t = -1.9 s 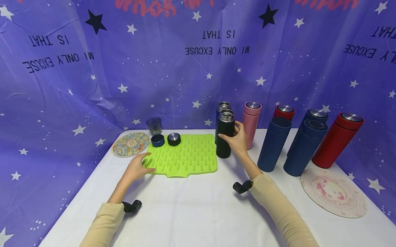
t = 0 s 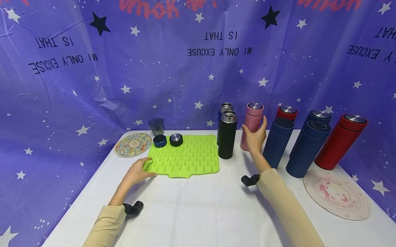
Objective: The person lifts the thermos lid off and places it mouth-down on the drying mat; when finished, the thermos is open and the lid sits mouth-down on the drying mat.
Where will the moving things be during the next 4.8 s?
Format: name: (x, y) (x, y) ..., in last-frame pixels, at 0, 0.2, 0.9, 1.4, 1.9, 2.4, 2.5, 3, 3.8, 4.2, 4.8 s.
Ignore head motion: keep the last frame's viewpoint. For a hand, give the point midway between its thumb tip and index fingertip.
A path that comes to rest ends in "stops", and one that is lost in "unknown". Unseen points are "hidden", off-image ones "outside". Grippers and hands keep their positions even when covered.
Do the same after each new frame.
pink thermos body: (251, 128) (251, 128) (249, 132) (248, 139) (237, 144) (231, 151) (230, 153) (233, 159) (232, 165) (233, 163) (235, 160)
pink thermos lid: (255, 108) (255, 108) (253, 110) (251, 115) (235, 120) (213, 143) (209, 149) (207, 157) (203, 162) (201, 158) (204, 154)
left hand: (152, 166) (152, 166) (152, 166) (159, 158) (186, 142) (201, 147) (207, 151) (211, 161) (205, 165) (204, 160) (206, 155)
right hand: (253, 120) (253, 119) (251, 121) (249, 127) (238, 134) (225, 149) (223, 152) (222, 159) (220, 167) (219, 165) (220, 162)

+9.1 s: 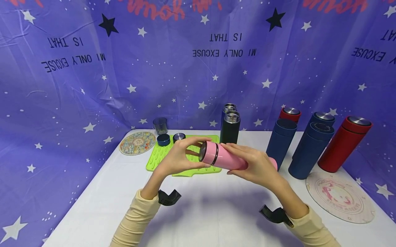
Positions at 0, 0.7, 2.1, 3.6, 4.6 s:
pink thermos body: (239, 160) (240, 155) (240, 154) (235, 150) (233, 149)
pink thermos lid: (209, 152) (204, 147) (190, 138) (195, 139) (195, 140)
left hand: (208, 154) (203, 146) (193, 138) (196, 137) (189, 144)
right hand: (225, 162) (226, 156) (239, 145) (236, 144) (235, 141)

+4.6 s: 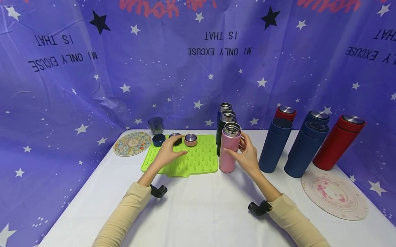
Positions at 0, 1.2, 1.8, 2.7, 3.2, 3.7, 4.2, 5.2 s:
blue thermos body: (274, 148) (274, 148) (274, 148) (274, 149) (271, 153) (260, 158) (245, 163) (236, 171)
blue thermos lid: (282, 126) (282, 126) (282, 126) (282, 126) (277, 127) (261, 133) (229, 142) (209, 168)
left hand: (185, 144) (152, 160) (153, 163) (153, 163) (162, 153) (178, 143) (197, 146) (214, 171)
right hand: (231, 141) (260, 145) (285, 137) (279, 139) (276, 141) (262, 148) (240, 156) (223, 170)

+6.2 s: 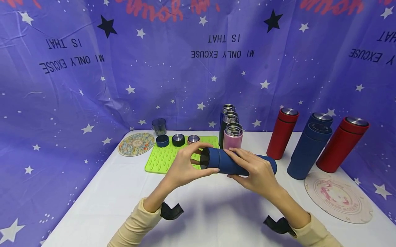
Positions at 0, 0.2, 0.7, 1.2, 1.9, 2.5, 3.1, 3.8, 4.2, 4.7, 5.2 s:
blue thermos lid: (210, 159) (212, 161) (213, 162) (212, 164) (212, 160) (213, 165) (212, 165) (212, 161) (214, 167) (212, 163) (207, 155)
left hand: (214, 160) (215, 162) (215, 163) (217, 166) (216, 161) (217, 167) (217, 168) (216, 163) (217, 170) (215, 165) (209, 157)
right hand: (227, 165) (229, 166) (229, 167) (230, 169) (229, 167) (230, 171) (230, 171) (230, 169) (231, 172) (231, 170) (235, 166)

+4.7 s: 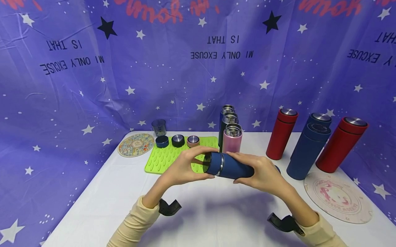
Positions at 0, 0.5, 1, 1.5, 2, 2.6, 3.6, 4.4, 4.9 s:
blue thermos body: (244, 168) (246, 165) (250, 161) (261, 155) (263, 152) (261, 142) (251, 132) (246, 129) (245, 126)
blue thermos lid: (212, 163) (206, 155) (198, 148) (198, 144) (204, 140) (210, 140) stops
left hand: (214, 165) (208, 157) (200, 149) (200, 145) (206, 141) (210, 140) (210, 142) (188, 155) (158, 161)
right hand: (230, 170) (234, 166) (244, 158) (259, 149) (262, 144) (262, 133) (254, 124) (248, 120) (246, 118)

